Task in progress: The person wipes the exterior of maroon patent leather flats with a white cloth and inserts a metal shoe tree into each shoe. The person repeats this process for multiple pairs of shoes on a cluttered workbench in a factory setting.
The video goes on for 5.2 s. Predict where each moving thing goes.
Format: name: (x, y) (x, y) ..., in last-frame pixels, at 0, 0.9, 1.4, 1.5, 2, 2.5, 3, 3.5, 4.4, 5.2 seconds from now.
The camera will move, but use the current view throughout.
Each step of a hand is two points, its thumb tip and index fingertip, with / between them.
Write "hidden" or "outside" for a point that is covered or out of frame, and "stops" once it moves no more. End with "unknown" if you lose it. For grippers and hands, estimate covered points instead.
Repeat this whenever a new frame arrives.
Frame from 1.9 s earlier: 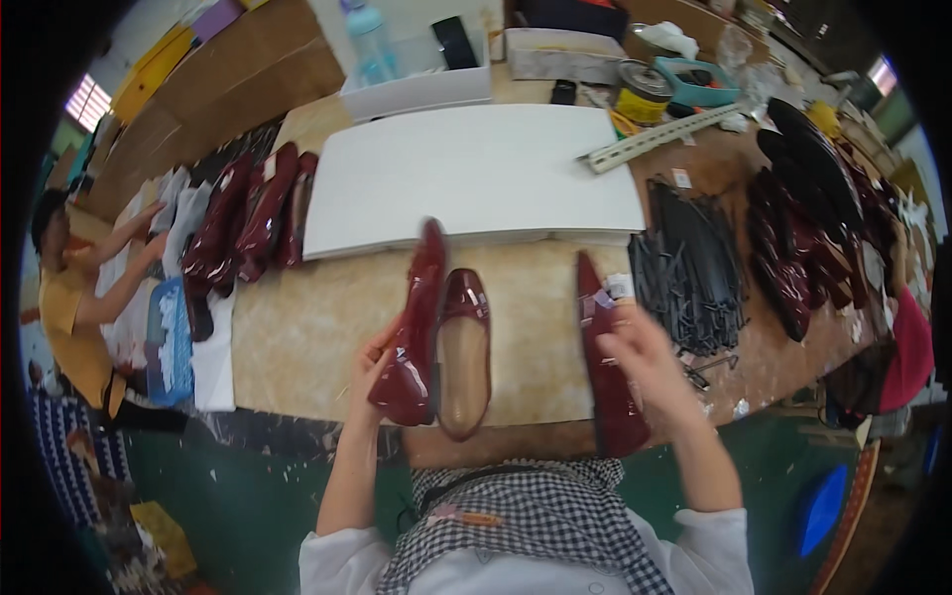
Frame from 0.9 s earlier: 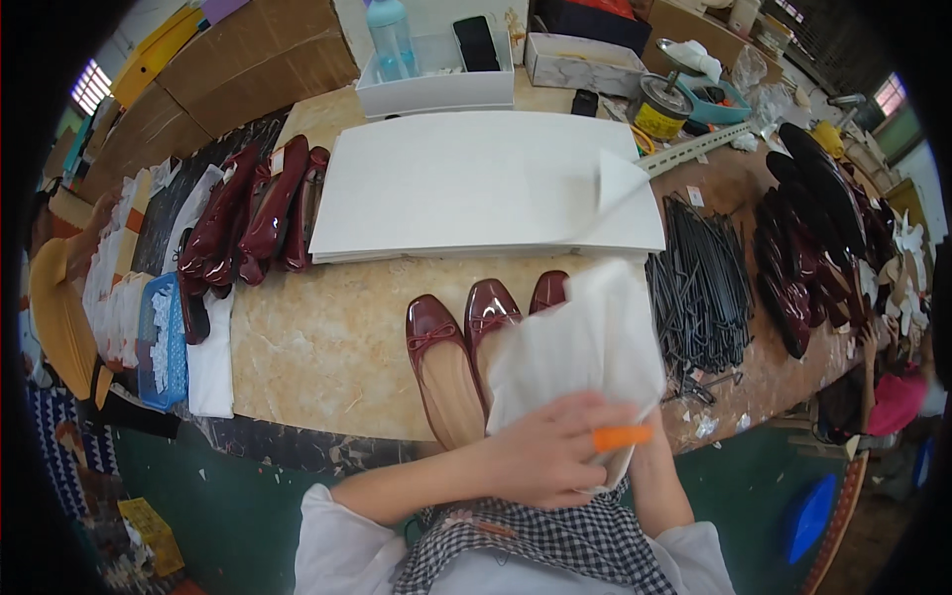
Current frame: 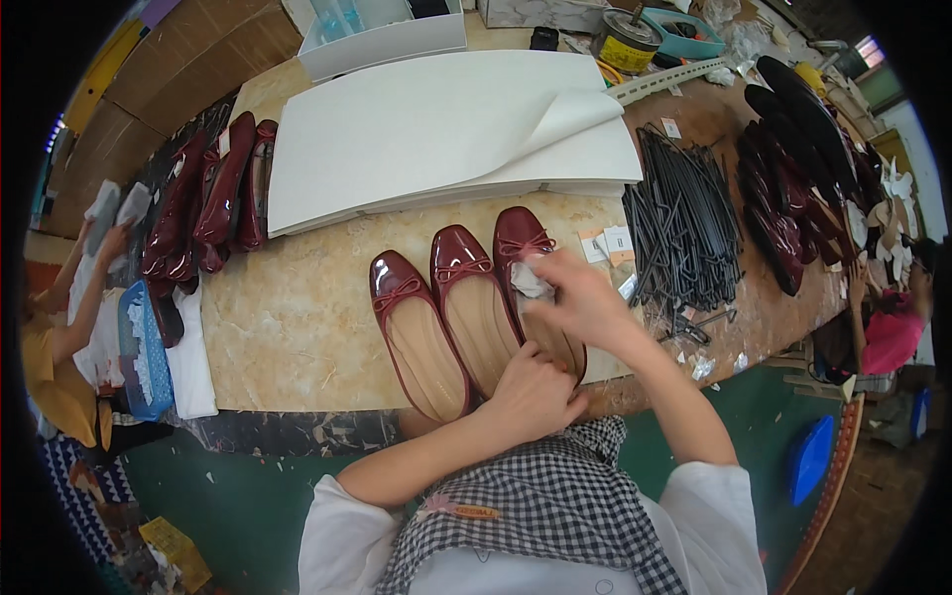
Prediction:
maroon patent flat shoe: (418, 336) (418, 336) (418, 336) (418, 336) (418, 336) (418, 336) (418, 336) (418, 336) (410, 317) (416, 285)
white tissue paper sheet: (531, 278) (529, 267) stops
white tissue paper sheet: (476, 134) (575, 311) (519, 261) (485, 327) (471, 287) (473, 280) stops
white tissue paper sheet: hidden hidden hidden hidden hidden (482, 80) (419, 118) (449, 318) (408, 309) (411, 258)
left hand: (579, 395)/(555, 392) (577, 399)/(578, 372) (498, 339)/(501, 329) (530, 384)/(515, 384) (533, 393)/(514, 390) (258, 525)/outside (452, 140)/(440, 132) (418, 296)/(400, 261) (483, 391)/(470, 396) (378, 326)/(417, 302)
right hand: (531, 305)/(529, 256) (569, 296)/(541, 280) (501, 295)/(497, 263) (498, 319)/(480, 295) (470, 275)/(472, 223) (495, 304)/(495, 253) (539, 314)/(540, 253) (499, 317)/(496, 252) (405, 288)/(404, 255) (607, 295)/(608, 262)

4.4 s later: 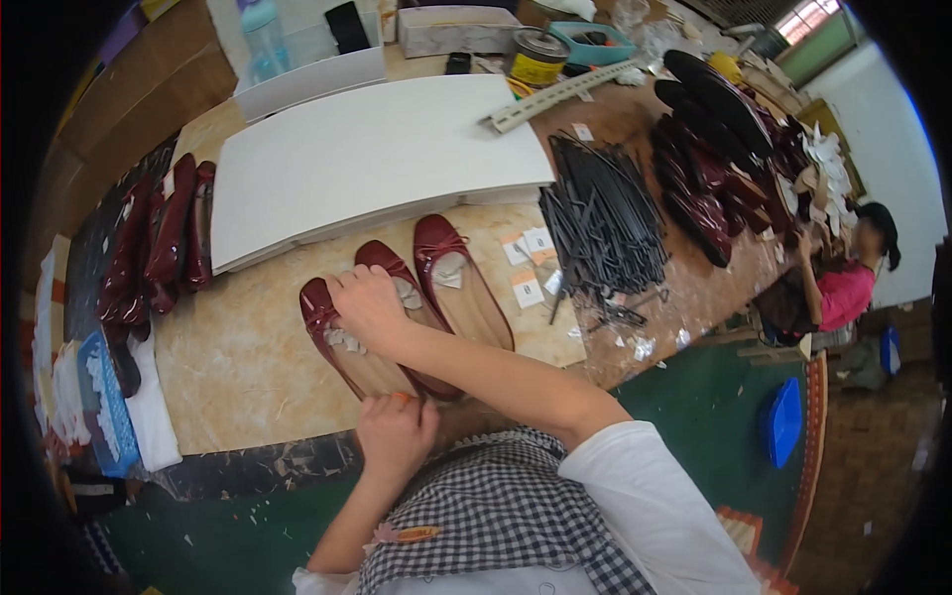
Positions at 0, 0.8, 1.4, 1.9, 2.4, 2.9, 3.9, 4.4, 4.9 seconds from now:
maroon patent flat shoe: (348, 345) (349, 313) (347, 312) (302, 368) (276, 368) stops
maroon patent flat shoe: (405, 312) (405, 312) (405, 312) (405, 312) (366, 336) (349, 299) (353, 335) (304, 361) (304, 361)
maroon patent flat shoe: (461, 290) (461, 290) (461, 290) (461, 290) (461, 290) (461, 290) (461, 290) (444, 326) (369, 305)
white tissue paper sheet: (449, 271) (449, 271) (449, 271) (449, 271) (449, 271) (449, 271) (449, 271) (441, 288) (362, 277)
white tissue paper sheet: (406, 295) (406, 295) (406, 295) (406, 295) (343, 304) (351, 266) (361, 303) (343, 310) (343, 310)
white tissue paper sheet: (345, 338) (340, 287) (336, 288) (304, 348) (276, 345) stops
thin black shoe support stick: hidden (492, 227) (371, 291) (312, 345) (270, 387) stops
thin black shoe support stick: hidden hidden hidden hidden (565, 239) (454, 281) (364, 348) (322, 365) (322, 365)
thin black shoe support stick: hidden hidden hidden hidden hidden hidden hidden (566, 246) (396, 293)
left hand: (427, 405)/(416, 412) (318, 355)/(352, 329) (324, 365)/(333, 316) (290, 380)/(252, 359) (344, 353)/(359, 327) (326, 326)/(359, 301) (333, 357)/(304, 335) (420, 342)/(445, 325) (369, 338)/(355, 302)
right hand: (340, 319)/(335, 287) (526, 291)/(522, 261) (392, 336)/(382, 302) (565, 269)/(552, 256) (580, 252)/(577, 248) (477, 314)/(471, 295) (557, 270)/(542, 245) (562, 248)/(560, 231) (439, 332)/(420, 308)

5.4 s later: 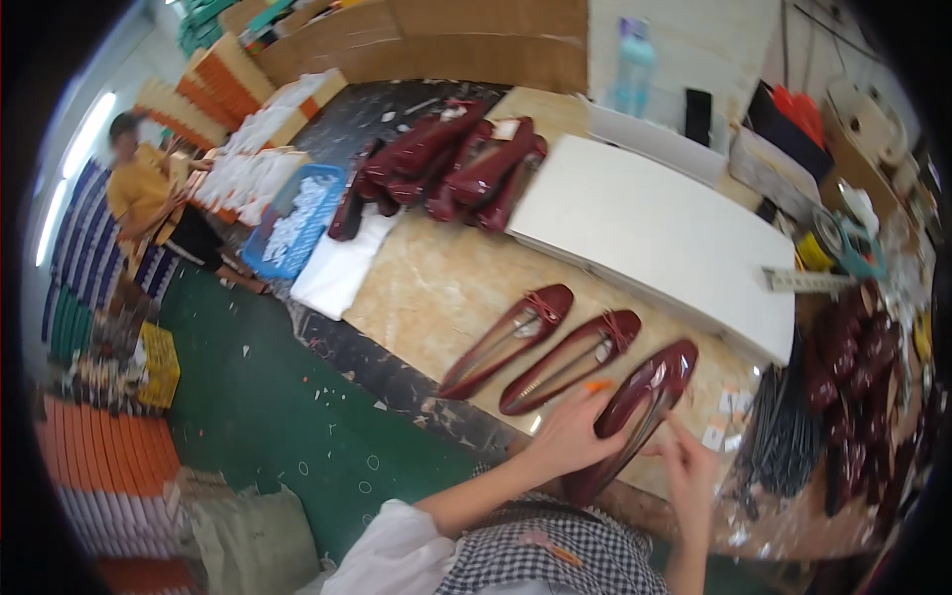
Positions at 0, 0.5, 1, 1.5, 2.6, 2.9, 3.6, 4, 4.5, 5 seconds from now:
maroon patent flat shoe: (506, 339) (438, 182) hidden hidden hidden hidden hidden hidden hidden hidden
maroon patent flat shoe: (570, 361) (490, 197) hidden hidden hidden hidden hidden hidden hidden hidden
maroon patent flat shoe: (632, 419) (514, 235) hidden hidden hidden hidden hidden hidden hidden hidden
maroon patent flat shoe: hidden hidden (857, 293) (846, 315) (573, 385) (612, 379) stops
maroon patent flat shoe: hidden hidden hidden hidden (719, 369) (673, 399) (693, 387) (677, 397) (672, 399) (682, 397)
white tissue paper sheet: hidden hidden hidden hidden hidden (672, 238) (673, 478) (676, 430) (668, 376) (692, 372)
left hand: (624, 435)/(618, 393) (451, 260)/(462, 233) (359, 144)/(357, 139) (324, 205)/(324, 195) (530, 387)/(515, 340) (676, 243)/(680, 196) (653, 461)/(659, 447) (660, 490)/(647, 480) (654, 502)/(642, 483) (687, 280)/(680, 274)
right hand: (667, 438)/(674, 411) (709, 432)/(709, 413) (832, 357)/(842, 342) (803, 363)/(828, 353) (679, 431)/(684, 450) (626, 473)/(639, 466) (649, 476)/(661, 422) (687, 431)/(696, 404) (674, 373)/(697, 342) (707, 432)/(742, 399)

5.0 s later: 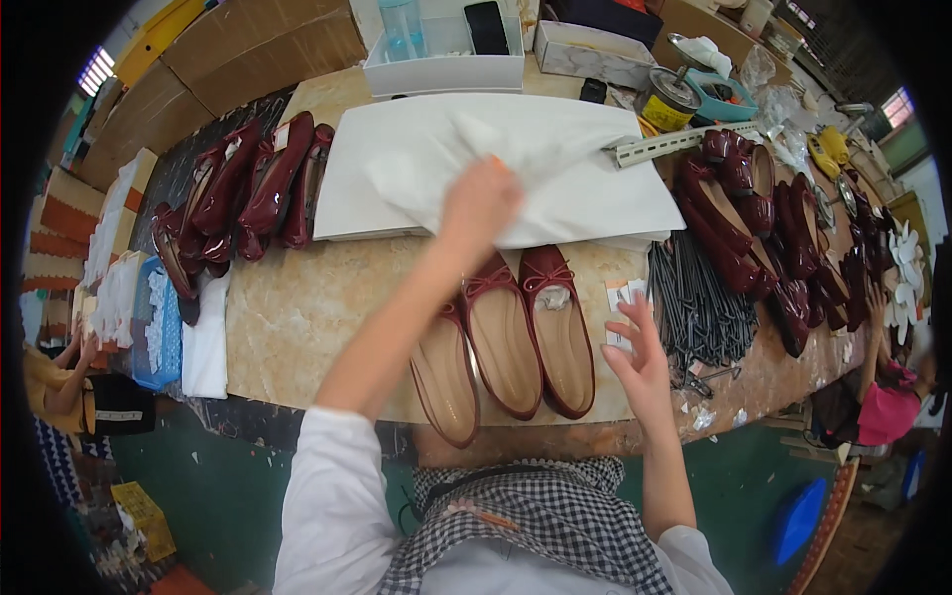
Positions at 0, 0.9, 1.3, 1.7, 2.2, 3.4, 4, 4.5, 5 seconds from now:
maroon patent flat shoe: (445, 372) (445, 372) (445, 372) (445, 372) (445, 372) (429, 341) (443, 348) (458, 325) (449, 298)
maroon patent flat shoe: (501, 336) (486, 314) (487, 313) (490, 313) (503, 321) stops
white tissue paper sheet: (491, 171) (490, 261) (490, 298) stops
white tissue paper sheet: hidden hidden hidden (492, 163) (484, 160) (424, 341) (432, 327) (465, 296) (447, 276)
thin black shoe support stick: hidden hidden hidden hidden hidden hidden hidden (740, 275) (506, 320)
left hand: (519, 198)/(509, 195) (545, 407)/(528, 409) (542, 406)/(520, 403) (538, 403)/(507, 401) (523, 194)/(513, 179) (498, 417)/(487, 414) (415, 379)/(405, 342) (407, 345)/(465, 333) (402, 331)/(438, 300)
right hand: (608, 345)/(634, 295) (490, 310)/(488, 298) (492, 293)/(495, 241) (499, 282)/(501, 250) (595, 336)/(608, 291) (433, 334)/(435, 301) (665, 303)/(672, 304) (701, 296)/(699, 286) (533, 391)/(521, 349)

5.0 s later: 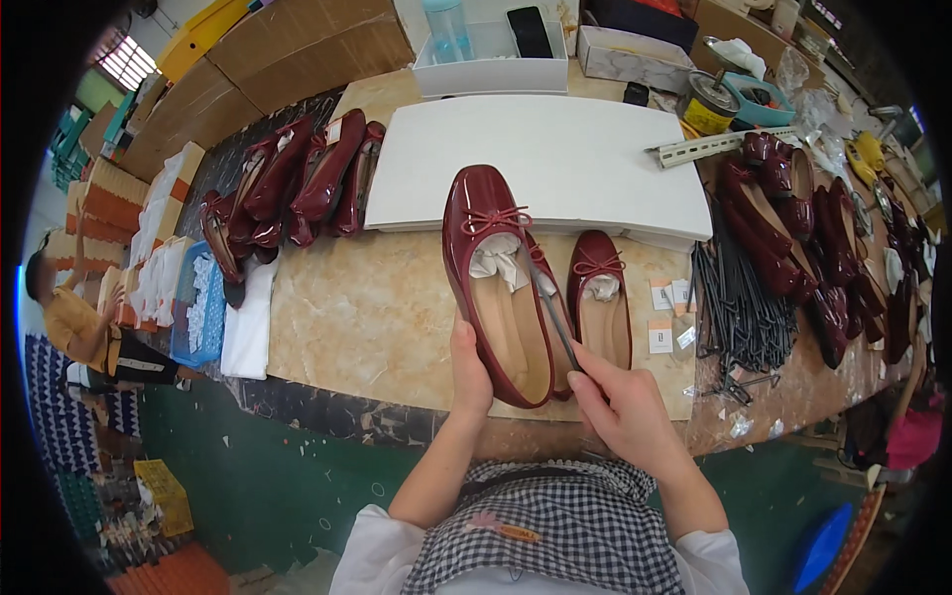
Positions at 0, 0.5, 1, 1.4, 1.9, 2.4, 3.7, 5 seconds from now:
maroon patent flat shoe: (497, 286) (503, 308) (426, 314) (417, 327) stops
maroon patent flat shoe: (550, 312) (550, 312) (550, 312) (535, 321) (534, 292) (550, 320) (469, 337) (469, 337)
maroon patent flat shoe: (599, 305) (599, 305) (599, 305) (599, 305) (599, 305) (599, 305) (551, 293) (560, 343)
white tissue paper sheet: (601, 287) (601, 287) (601, 287) (601, 287) (601, 287) (601, 287) (548, 253) hidden
white tissue paper sheet: (546, 284) (546, 284) (546, 284) (523, 285) (539, 261) (547, 285) hidden (500, 310)
white tissue paper sheet: (497, 259) (515, 276) (489, 295) (464, 312) (464, 312) (464, 312) hidden hidden
thin black shoe support stick: (552, 312) (534, 297) (486, 312) (447, 324) (402, 338) stops
thin black shoe support stick: hidden hidden hidden (714, 293) (575, 312) (579, 303) hidden hidden
thin black shoe support stick: hidden hidden hidden hidden hidden hidden (687, 258) (558, 366)
left hand: (449, 317)/(485, 291) (459, 350)/(492, 316) (431, 340)/(408, 310) (493, 348)/(481, 303) (514, 319)/(526, 302) (493, 350)/(524, 323) (488, 308)/(526, 300) (519, 382)/(505, 339)
right hand: (576, 380)/(566, 337) (544, 341)/(548, 304) (709, 306)/(718, 310) (723, 323)/(726, 323) (601, 384)/(598, 349) (576, 341)/(582, 311) (650, 333)/(661, 289) (710, 471)/(703, 411)

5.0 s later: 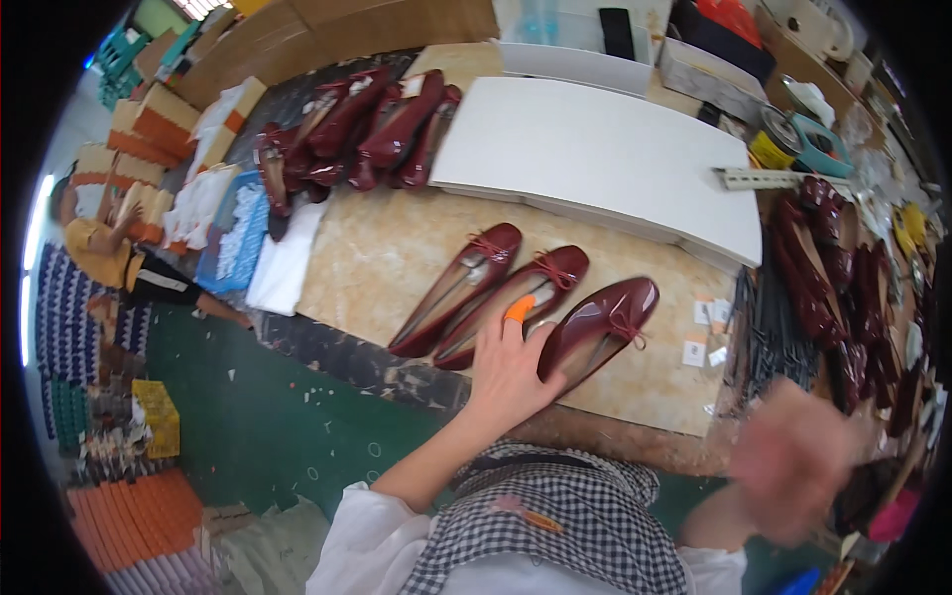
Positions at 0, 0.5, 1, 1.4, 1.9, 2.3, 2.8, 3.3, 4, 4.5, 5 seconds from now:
maroon patent flat shoe: (455, 290) (384, 211) hidden hidden hidden hidden hidden hidden hidden hidden hidden
maroon patent flat shoe: (513, 302) (437, 230) hidden hidden hidden hidden hidden hidden hidden hidden hidden
maroon patent flat shoe: (598, 333) (466, 270) hidden hidden hidden hidden hidden hidden hidden hidden hidden
maroon patent flat shoe: hidden hidden hidden hidden (861, 190) (598, 276) (595, 316) (552, 314) stops
maroon patent flat shoe: hidden hidden hidden hidden (864, 258) (635, 316) (599, 306) stops
maroon patent flat shoe: hidden hidden hidden hidden hidden (830, 209) (792, 190) (667, 319) (647, 277) (647, 277) (644, 333)
white tissue paper sheet: (543, 293) (448, 227) hidden hidden hidden hidden hidden hidden hidden hidden hidden
white tissue paper sheet: hidden hidden hidden hidden hidden hidden hidden (630, 157) (671, 344) (703, 332) (645, 318)
left hand: (549, 366)/(543, 322) (415, 279)/(407, 256) (260, 133)/(250, 135) (304, 147)/(303, 139) (529, 309)/(536, 302) (562, 325)/(549, 270) (567, 361)/(558, 300) (595, 396)/(598, 368) (641, 463)/(654, 443) (645, 368)/(645, 348) (637, 431)/(622, 423)

